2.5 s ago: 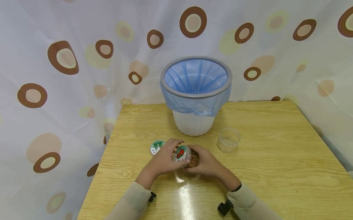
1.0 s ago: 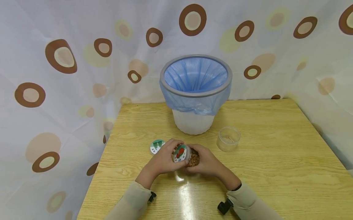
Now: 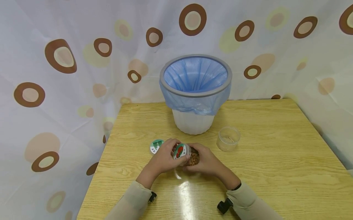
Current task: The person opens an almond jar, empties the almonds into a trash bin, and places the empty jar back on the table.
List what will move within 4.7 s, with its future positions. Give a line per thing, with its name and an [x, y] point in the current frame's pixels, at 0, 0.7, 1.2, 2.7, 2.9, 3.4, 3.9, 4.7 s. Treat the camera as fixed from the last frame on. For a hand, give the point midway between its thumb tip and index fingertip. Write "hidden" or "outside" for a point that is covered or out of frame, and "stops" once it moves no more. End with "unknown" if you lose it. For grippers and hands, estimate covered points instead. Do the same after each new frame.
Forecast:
jar lid with red and green picture: [180, 152] [179, 150] [177, 150] [166, 137] [161, 135] [147, 131] [142, 136] [141, 139]
left hand: [190, 150] [188, 149] [187, 147] [175, 134] [171, 131] [156, 128] [150, 133] [150, 136]

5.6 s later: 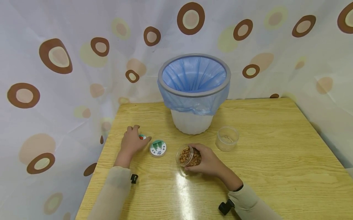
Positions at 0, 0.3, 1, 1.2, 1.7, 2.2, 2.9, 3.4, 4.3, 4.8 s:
left hand: [150, 130] [153, 126] [158, 119] [159, 117] [162, 109] [166, 101] [171, 94] [175, 89] [184, 83] [187, 80]

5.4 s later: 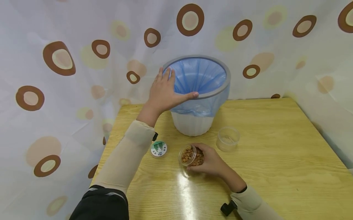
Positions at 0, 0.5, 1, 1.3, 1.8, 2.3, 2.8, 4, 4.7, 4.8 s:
clear plastic almond jar: [192, 156] [195, 151] [203, 145] [207, 140] [222, 127] [232, 118] [237, 109] [237, 66] [222, 61] [221, 63]
right hand: [192, 155] [195, 151] [202, 144] [207, 140] [220, 127] [230, 118] [236, 110] [235, 74] [219, 67] [219, 68]

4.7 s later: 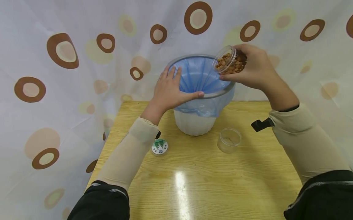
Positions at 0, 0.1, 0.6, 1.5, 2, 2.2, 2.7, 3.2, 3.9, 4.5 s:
clear plastic almond jar: [230, 62] [229, 63] [223, 65] [222, 67] [222, 66] [223, 66] [222, 66] stops

